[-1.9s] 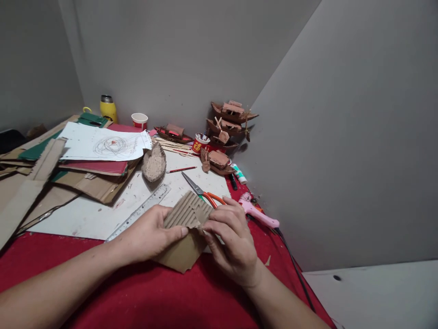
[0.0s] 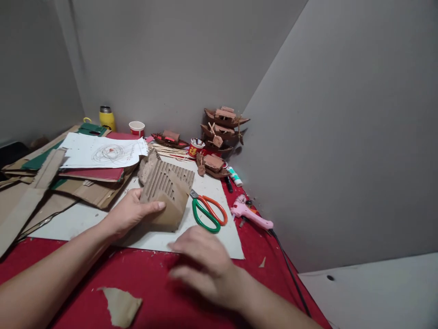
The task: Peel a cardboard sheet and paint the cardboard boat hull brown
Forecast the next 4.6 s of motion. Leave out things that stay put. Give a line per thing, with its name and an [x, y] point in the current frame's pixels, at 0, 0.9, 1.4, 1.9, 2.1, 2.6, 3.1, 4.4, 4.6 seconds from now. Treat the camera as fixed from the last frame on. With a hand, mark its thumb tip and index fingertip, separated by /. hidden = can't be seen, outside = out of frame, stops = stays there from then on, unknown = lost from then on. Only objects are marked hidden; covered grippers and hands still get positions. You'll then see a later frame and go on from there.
corrugated cardboard sheet: [166, 195] [187, 223] [187, 224] [179, 220] [180, 221] [182, 229] [172, 211] [180, 226] [181, 224]
left hand: [169, 205]/[166, 199] [188, 239]/[196, 217] [194, 239]/[199, 235] [184, 224]/[184, 226] [186, 224]/[188, 220] [188, 233]/[194, 231] [178, 210]/[176, 210] [185, 229]/[184, 239] [185, 229]/[184, 239]
right hand: [171, 278]/[166, 254] [202, 216]/[199, 211] [201, 217]/[202, 222] [189, 251]/[189, 254] [191, 232]/[190, 228] [193, 222]/[189, 221] [170, 277]/[165, 278] [194, 222]/[192, 226] [194, 222]/[192, 221]

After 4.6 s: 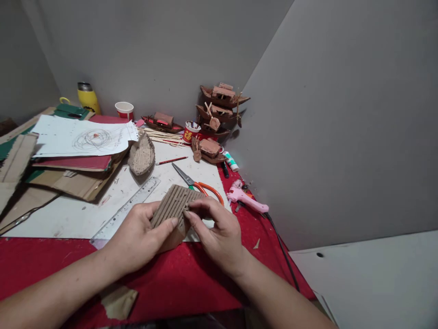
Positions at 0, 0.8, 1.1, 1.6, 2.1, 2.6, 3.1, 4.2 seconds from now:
corrugated cardboard sheet: [174, 216] [170, 220] [170, 222] [163, 218] [149, 195] [162, 207] [167, 206] [168, 209]
left hand: [179, 221]/[179, 231] [181, 219]/[184, 216] [179, 221]/[184, 221] [175, 218]/[177, 216] [161, 194]/[159, 190] [163, 191]/[166, 200] [167, 192]/[176, 204] [165, 191]/[174, 198]
right hand: [189, 213]/[187, 211] [194, 219]/[187, 221] [191, 220]/[182, 216] [191, 226]/[184, 224] [177, 267]/[175, 267] [183, 227]/[177, 222] [175, 227]/[172, 211] [171, 233]/[169, 222]

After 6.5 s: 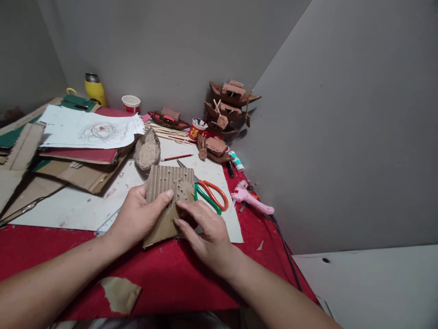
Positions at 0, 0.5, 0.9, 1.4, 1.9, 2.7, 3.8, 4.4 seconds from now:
corrugated cardboard sheet: [169, 203] [173, 207] [172, 204] [173, 206] [158, 178] [159, 176] [171, 218] [169, 221]
left hand: [175, 190]/[175, 192] [179, 200]/[180, 199] [177, 195]/[175, 200] [185, 205]/[182, 201] [164, 177]/[163, 178] [161, 180]/[165, 176] [182, 208]/[187, 199] [184, 209]/[188, 205]
right hand: [179, 222]/[175, 207] [180, 221]/[175, 223] [175, 234]/[171, 237] [182, 221]/[176, 222] outside/[131, 320] [132, 304]/[122, 295] [193, 208]/[190, 200] [193, 209]/[193, 213]

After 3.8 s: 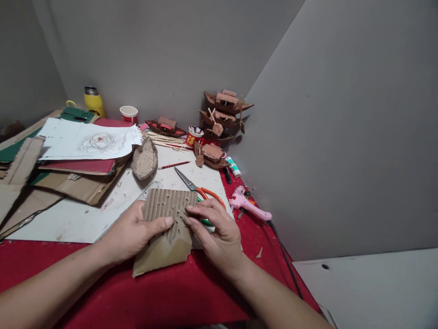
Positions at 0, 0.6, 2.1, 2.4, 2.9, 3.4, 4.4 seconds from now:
corrugated cardboard sheet: [168, 229] [166, 232] [158, 215] [161, 217] [160, 216] [165, 220] [166, 226]
left hand: [178, 219]/[184, 209] [180, 220]/[185, 215] [170, 204]/[167, 203] [171, 202]/[169, 201] [167, 201]/[170, 192] [174, 208]/[176, 201] [178, 214]/[181, 210]
right hand: [190, 218]/[186, 210] [190, 218]/[190, 223] [177, 237]/[173, 243] [191, 222]/[186, 222] [199, 211]/[197, 205] [193, 216]/[188, 205] [192, 217]/[191, 222]

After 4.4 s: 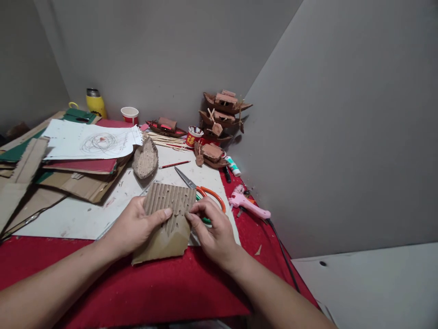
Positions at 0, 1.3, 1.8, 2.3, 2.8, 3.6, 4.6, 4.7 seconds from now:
corrugated cardboard sheet: [166, 222] [165, 216] [166, 218] [160, 204] [167, 220] [166, 220] [168, 222] [168, 225]
left hand: [177, 210]/[180, 207] [174, 206]/[175, 205] [173, 209]/[175, 210] [165, 199]/[167, 200] [174, 212]/[178, 212] [175, 205]/[175, 203] [178, 209]/[179, 207] [181, 212]/[181, 209]
right hand: [191, 214]/[190, 218] [185, 216]/[181, 205] [182, 214]/[182, 211] [183, 219]/[180, 212] [183, 215]/[180, 206] [188, 221]/[187, 219] [189, 213]/[186, 213] [193, 208]/[190, 204]

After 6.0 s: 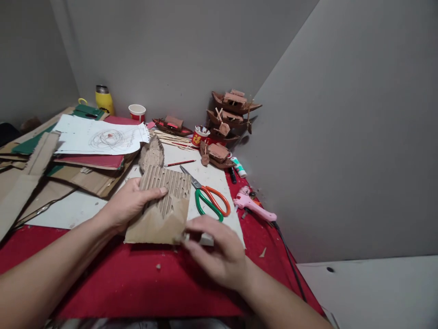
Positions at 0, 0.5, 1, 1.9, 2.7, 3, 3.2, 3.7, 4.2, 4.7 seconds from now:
corrugated cardboard sheet: [161, 206] [179, 202] [177, 198] [177, 195] [177, 199] [178, 204] [178, 204] [169, 190] [176, 197] [178, 206]
small curled brown paper scrap: hidden hidden hidden hidden hidden hidden hidden [192, 220] [147, 286] [147, 286]
left hand: [170, 190]/[172, 187] [184, 212]/[189, 198] [184, 211]/[184, 200] [184, 208]/[185, 201] [182, 214]/[182, 210] [185, 217]/[186, 212] [184, 214]/[183, 210] [175, 201]/[172, 199] [182, 209]/[182, 203] [189, 219]/[186, 217]
right hand: [188, 243]/[184, 227] [200, 211]/[205, 194] [200, 210]/[203, 189] [191, 217]/[195, 219] [200, 208]/[194, 203] [198, 207]/[197, 211] [199, 210]/[196, 215] [199, 220]/[198, 225] [193, 215]/[189, 201] [191, 214]/[188, 207]

